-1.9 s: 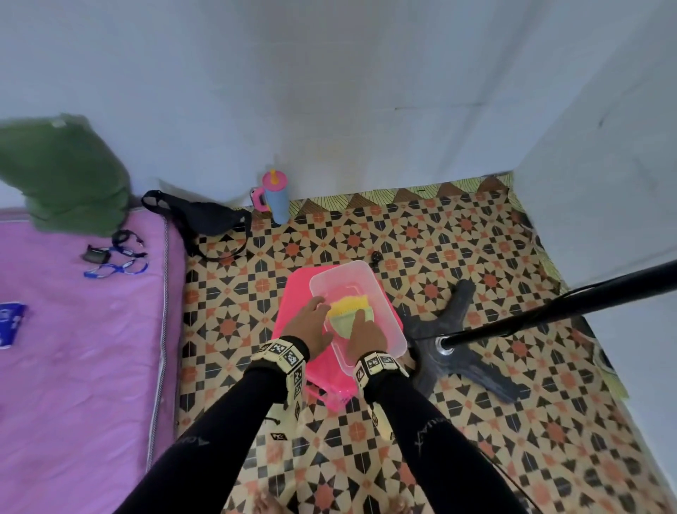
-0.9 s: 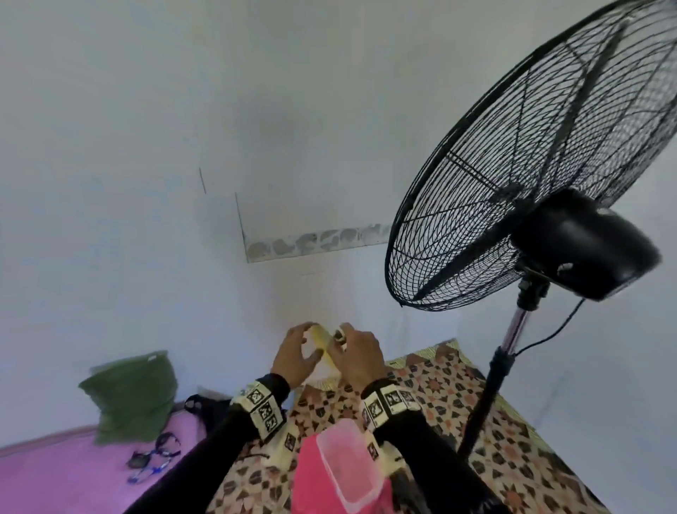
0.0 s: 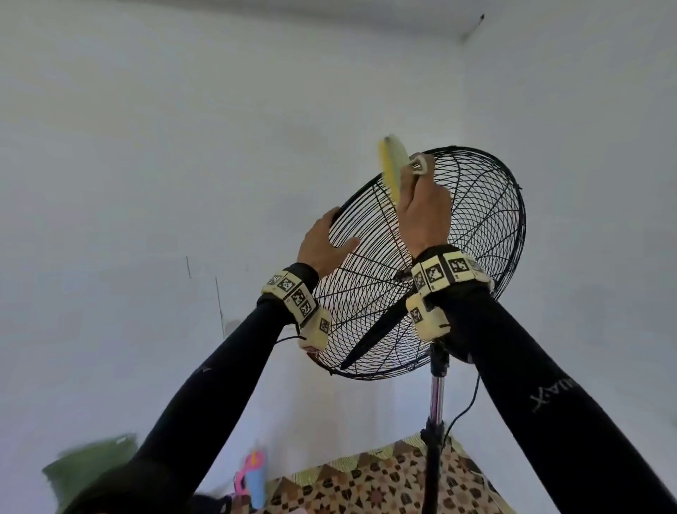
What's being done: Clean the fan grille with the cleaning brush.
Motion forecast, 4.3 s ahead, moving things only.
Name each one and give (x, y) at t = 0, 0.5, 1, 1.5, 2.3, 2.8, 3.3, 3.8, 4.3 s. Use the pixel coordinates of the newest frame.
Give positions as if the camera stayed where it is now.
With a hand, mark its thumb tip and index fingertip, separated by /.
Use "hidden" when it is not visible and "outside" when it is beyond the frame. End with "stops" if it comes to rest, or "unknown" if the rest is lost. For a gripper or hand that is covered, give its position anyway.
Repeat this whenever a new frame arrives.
yellow cleaning brush: (395, 167) (430, 151) (368, 179) (370, 184) (465, 160) (451, 165) (426, 179) (402, 200) (416, 211)
left hand: (358, 237)/(338, 210) (373, 216)/(360, 187) (378, 228)/(357, 193) (377, 229)/(356, 193) (397, 227)/(372, 174) (391, 226)/(372, 177) (391, 224)/(372, 179) (388, 225)/(370, 178) (387, 226)/(366, 179)
right hand: (409, 166)/(413, 164) (429, 176)/(430, 151) (379, 179)/(377, 170) (390, 184)/(383, 173) (469, 169)/(476, 159) (460, 176)/(465, 151) (440, 185)/(441, 159) (416, 216)/(412, 187) (427, 234)/(431, 210)

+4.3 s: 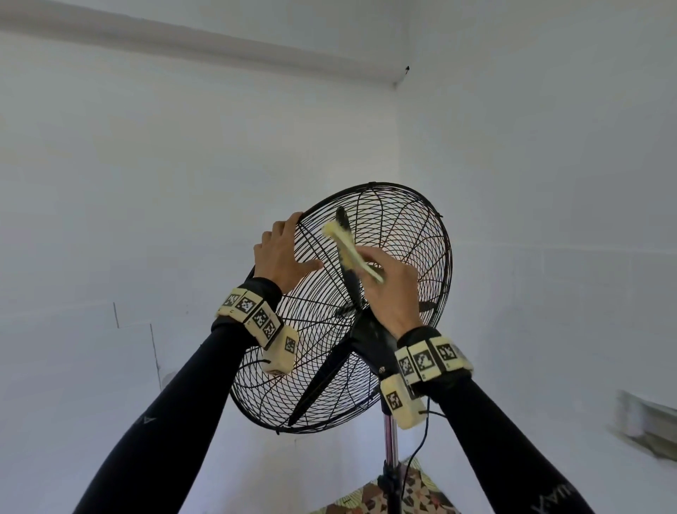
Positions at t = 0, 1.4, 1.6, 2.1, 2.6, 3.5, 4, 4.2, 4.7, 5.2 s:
yellow cleaning brush: (345, 247) (387, 239) (344, 264) (346, 271) (344, 273) (356, 281) (358, 290) (395, 273) (388, 284) (384, 285)
right hand: (358, 271)/(359, 246) (392, 257)/(398, 239) (355, 281)/(359, 260) (358, 288)/(364, 270) (356, 291)/(363, 272) (366, 299)/(368, 284) (368, 310)/(373, 292) (398, 293)/(402, 281) (388, 306)/(389, 293) (386, 307)/(386, 296)

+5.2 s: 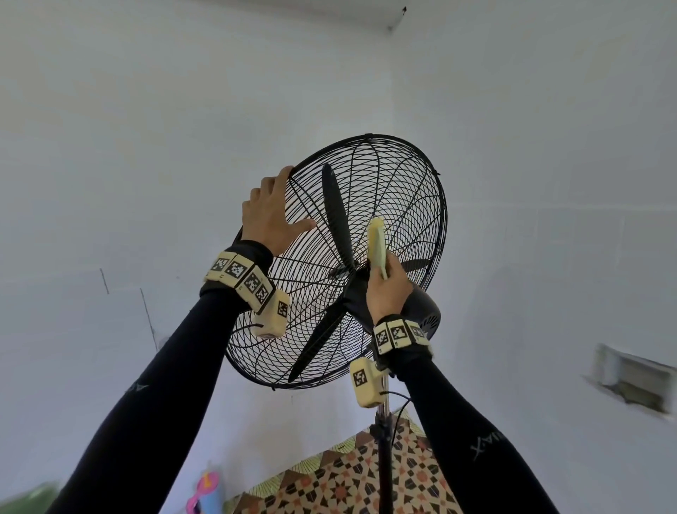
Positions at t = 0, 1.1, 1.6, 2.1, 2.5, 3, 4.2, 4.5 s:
yellow cleaning brush: (377, 244) (361, 275) (365, 270) (296, 165) (299, 187) (289, 172) (333, 239) (332, 255)
left hand: (312, 220)/(286, 169) (310, 221)/(284, 172) (311, 221)/(283, 171) (310, 222)/(281, 182) (308, 222)/(279, 184) stops
right hand: (378, 266)/(379, 255) (376, 277)/(381, 267) (383, 270)/(393, 256) (296, 140)/(300, 124) (288, 152)/(295, 150) (296, 169)/(291, 135) (340, 257)/(340, 226) (340, 271)/(336, 241)

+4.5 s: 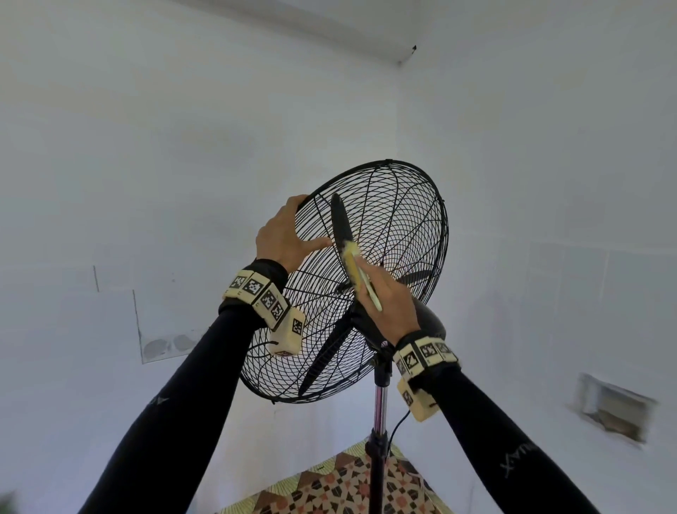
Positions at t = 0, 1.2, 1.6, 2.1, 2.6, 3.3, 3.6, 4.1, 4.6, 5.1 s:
yellow cleaning brush: (355, 269) (369, 270) (365, 278) (365, 279) (370, 273) (382, 277) (377, 251) (367, 225) (297, 198) (293, 209)
left hand: (332, 239)/(305, 200) (332, 238)/(306, 199) (333, 238)/(305, 199) (333, 237)/(306, 198) (332, 237)/(304, 198) (320, 256)/(301, 207) (308, 265)/(292, 213) (303, 279)/(284, 226) (292, 295)/(262, 255) (288, 300)/(257, 255)
right hand: (361, 285)/(361, 257) (379, 290)/(383, 279) (372, 300)/(376, 297) (372, 298)/(374, 300) (372, 291)/(371, 293) (382, 287)/(385, 285) (380, 270)/(379, 272) (369, 246)/(381, 231) (305, 216)/(301, 190) (304, 233)/(284, 206)

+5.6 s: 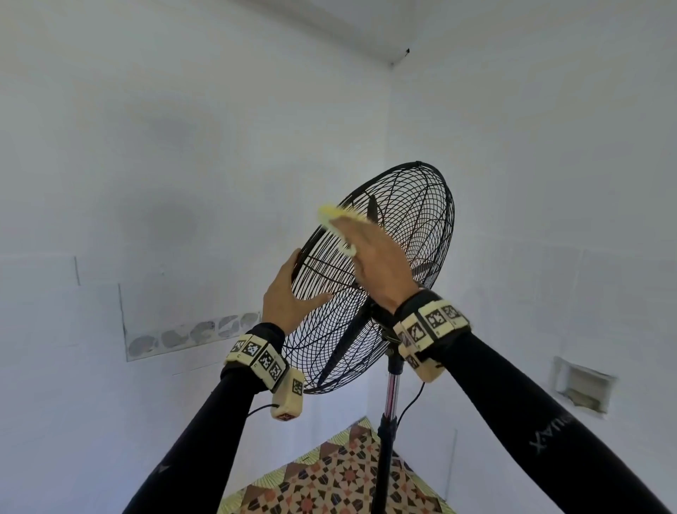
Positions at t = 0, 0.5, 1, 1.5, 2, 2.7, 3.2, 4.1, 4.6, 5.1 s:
yellow cleaning brush: (341, 221) (352, 232) (347, 246) (351, 246) (388, 233) (390, 232) (395, 226) (381, 267) (381, 269) (391, 278)
left hand: (331, 293)/(298, 251) (330, 293)/(297, 250) (330, 294)/(297, 251) (331, 292)/(298, 250) (329, 296)/(300, 253) (329, 300)/(299, 255) (328, 301)/(299, 255) (311, 260)/(311, 242) (303, 264)/(310, 244) (305, 263)/(311, 244)
right hand: (356, 250)/(338, 221) (357, 270)/(352, 240) (359, 281)/(349, 252) (364, 277)/(358, 252) (403, 241)/(404, 228) (403, 262)/(404, 242) (408, 259)/(412, 236) (388, 305)/(390, 276) (396, 304)/(394, 276) (404, 302)/(401, 280)

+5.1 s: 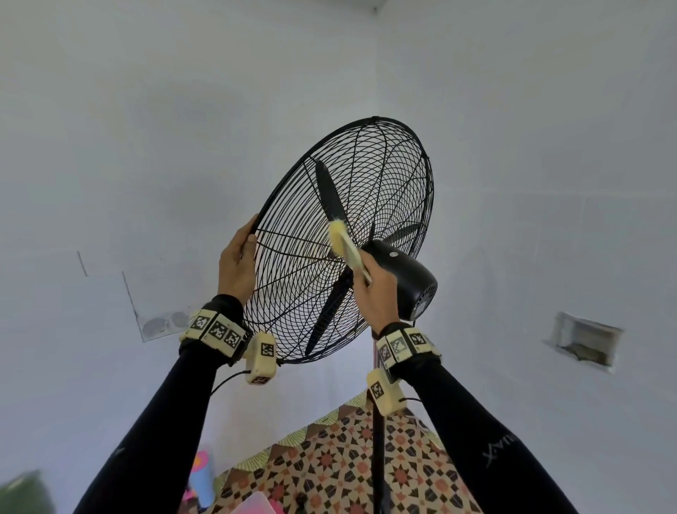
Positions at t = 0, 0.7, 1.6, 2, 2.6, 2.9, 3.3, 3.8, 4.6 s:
yellow cleaning brush: (345, 245) (345, 239) (358, 238) (358, 237) (351, 248) (386, 238) (356, 266) (364, 254) (307, 240)
left hand: (252, 237)/(258, 217) (250, 237)/(256, 218) (252, 240)/(257, 220) (252, 238)/(259, 218) (248, 239)/(255, 220) (251, 237)/(258, 218) (251, 238)/(258, 219) (252, 238)/(259, 219) (283, 269)/(246, 228)
right hand: (359, 268)/(355, 246) (355, 269)/(350, 244) (365, 262)/(367, 240) (371, 264)/(369, 244) (358, 273)/(359, 252) (393, 255)/(409, 235) (369, 260)/(376, 244) (369, 261)/(382, 241) (315, 238)/(321, 208)

